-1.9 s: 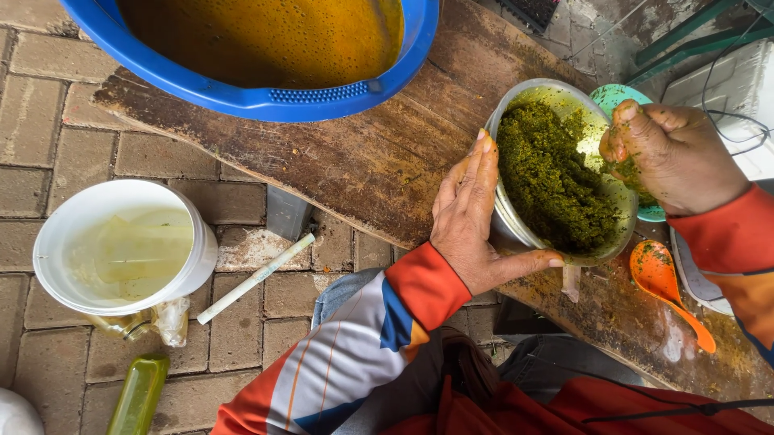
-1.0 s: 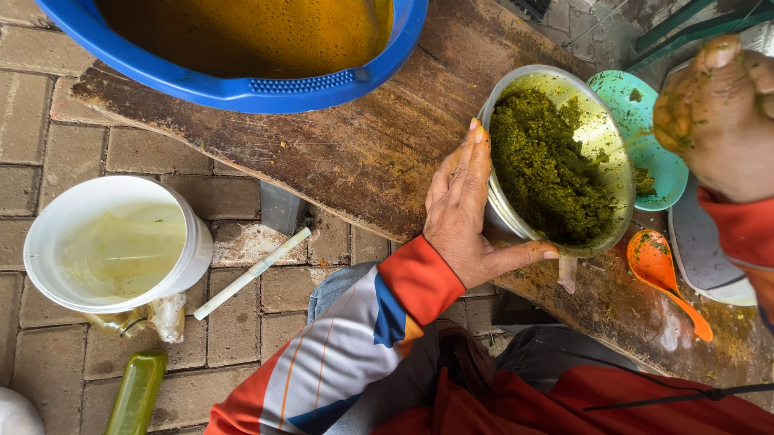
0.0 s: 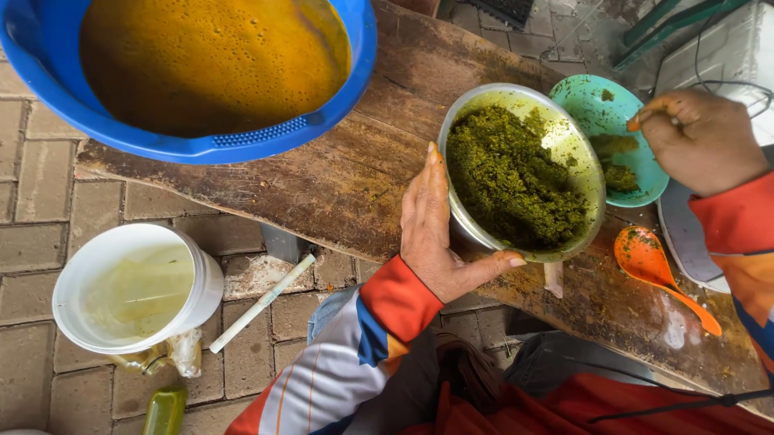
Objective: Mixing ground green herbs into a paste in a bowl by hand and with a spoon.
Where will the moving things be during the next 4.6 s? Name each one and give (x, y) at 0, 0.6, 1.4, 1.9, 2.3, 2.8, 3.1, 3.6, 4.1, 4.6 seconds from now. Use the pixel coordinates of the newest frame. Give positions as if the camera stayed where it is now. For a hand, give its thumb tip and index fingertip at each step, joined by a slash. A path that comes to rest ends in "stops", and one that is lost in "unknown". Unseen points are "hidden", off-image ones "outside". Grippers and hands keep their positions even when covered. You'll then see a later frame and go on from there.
metal bowl of ground green herbs: (521, 173) (523, 177) (536, 179) (533, 172) (536, 179) (556, 187) (557, 191) (561, 185) (555, 172) (545, 167)
left hand: (515, 267)/(431, 158) (517, 260)/(442, 159) (523, 264)/(446, 161) (519, 260)/(454, 163) (524, 267)/(452, 165) (529, 262)/(464, 163) (529, 266)/(463, 168) (529, 263)/(467, 164) (529, 261)/(466, 161) (523, 252)/(456, 157)
right hand: (651, 119)/(641, 127) (476, 188)/(475, 121) (492, 189)/(497, 175) (511, 223)/(497, 188) (513, 211)/(510, 141) (523, 203)/(522, 183) (534, 186)/(522, 150) (532, 197)/(521, 174) (527, 189)/(524, 139) (520, 196)/(516, 161)

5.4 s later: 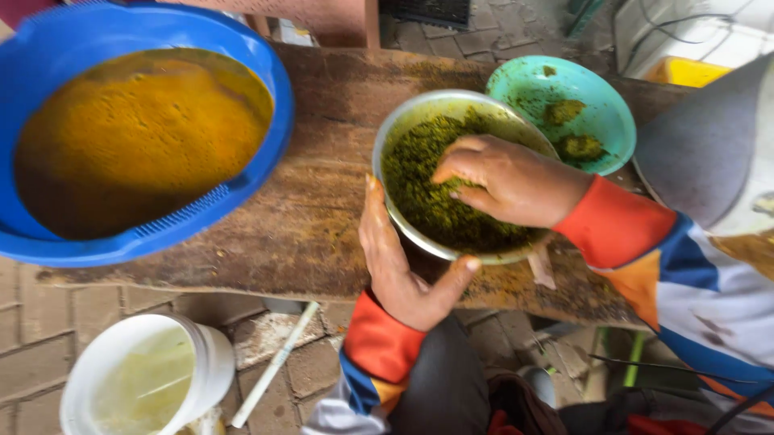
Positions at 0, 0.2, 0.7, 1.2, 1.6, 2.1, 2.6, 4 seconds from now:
metal bowl of ground green herbs: (466, 178) (452, 180) (467, 181) (480, 184) (488, 183) (499, 187) (501, 172) (472, 180)
left hand: (475, 259)/(376, 187) (468, 254)/(369, 187) (473, 252)/(370, 183) (468, 258)/(376, 180) (465, 254)/(379, 166) (486, 261)/(391, 173) (483, 243)/(396, 168) (498, 246)/(376, 184)
right hand: (458, 197)/(440, 183) (447, 191)/(433, 177) (453, 187)/(436, 170) (455, 190)/(434, 160) (446, 191)/(430, 173) (454, 190)/(437, 172) (466, 196)/(439, 167) (482, 97)/(488, 116)

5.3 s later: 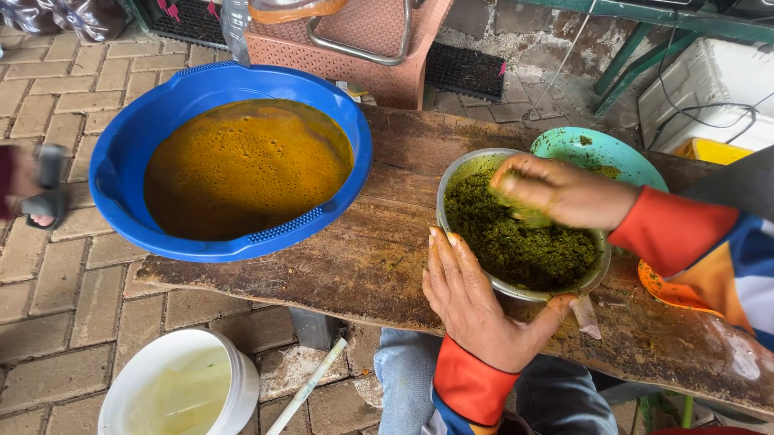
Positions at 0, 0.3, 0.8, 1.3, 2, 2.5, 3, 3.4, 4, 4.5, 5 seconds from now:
clump of green herb pulp: (526, 203) (533, 198) (540, 182) (545, 189) (556, 172) (572, 158) (588, 175) hidden hidden hidden hidden
left hand: (569, 297)/(453, 234) (566, 293)/(452, 232) (566, 294)/(451, 232) (562, 292)/(449, 230) (563, 293)/(448, 231) (562, 294)/(449, 232) (563, 298)/(448, 235) (564, 296)/(446, 233) stops
right hand: (499, 194)/(502, 201) (519, 200)/(493, 174) (525, 183)/(504, 165) (524, 158)/(529, 188) (530, 158)/(548, 189) (544, 140)/(562, 180) (592, 141)/(583, 141) (542, 191)/(538, 181) (494, 206)/(496, 205) (458, 215)/(464, 208) (498, 244)/(483, 212)

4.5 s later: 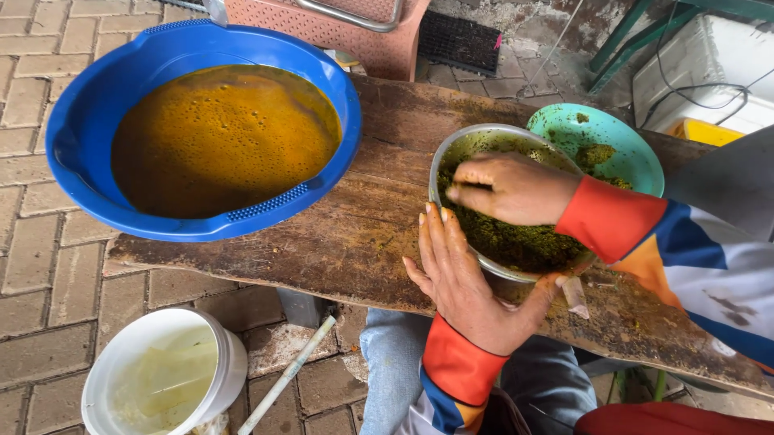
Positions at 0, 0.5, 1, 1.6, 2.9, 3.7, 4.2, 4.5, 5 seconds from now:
clump of green herb pulp: hidden hidden hidden (512, 216) (524, 173) (546, 160) (542, 162) (551, 171) (531, 167)
right hand: (455, 196)/(461, 188) (496, 226)/(482, 192) (504, 243)/(479, 195) (506, 236)/(489, 206) (523, 162)/(506, 154) (535, 147)/(512, 140) (518, 168)/(508, 149) (518, 149)/(508, 158) (507, 174)/(499, 165)

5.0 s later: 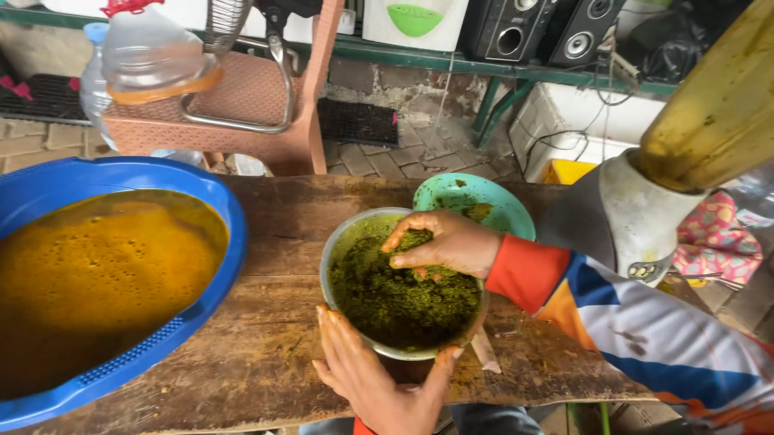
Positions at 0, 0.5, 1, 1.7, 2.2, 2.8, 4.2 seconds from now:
clump of green herb pulp: (417, 248) (417, 242) (409, 230) (408, 234) (451, 232) (486, 230) (475, 236)
right hand: (397, 259)/(390, 250) (383, 239)/(395, 248) (380, 221)/(389, 235) (386, 215)/(416, 247) (396, 227)/(419, 252) (473, 175)/(463, 186) (436, 309)/(409, 263)

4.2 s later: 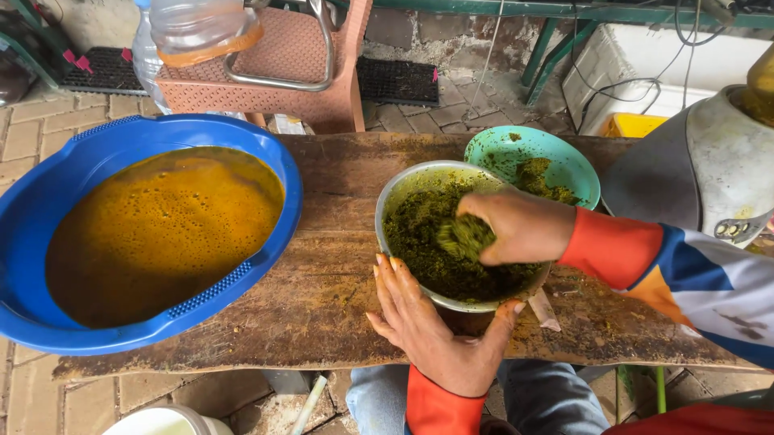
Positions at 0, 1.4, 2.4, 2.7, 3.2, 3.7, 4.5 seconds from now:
clump of green herb pulp: (464, 236) (453, 232) (461, 249) (481, 217) (490, 180) (491, 176) (477, 185)
right hand: (487, 262)/(458, 216) (465, 251)/(436, 224) (450, 267)/(436, 252) (453, 201)/(450, 210) (458, 158)/(465, 180) (459, 148)/(480, 186) (467, 180)/(449, 158)

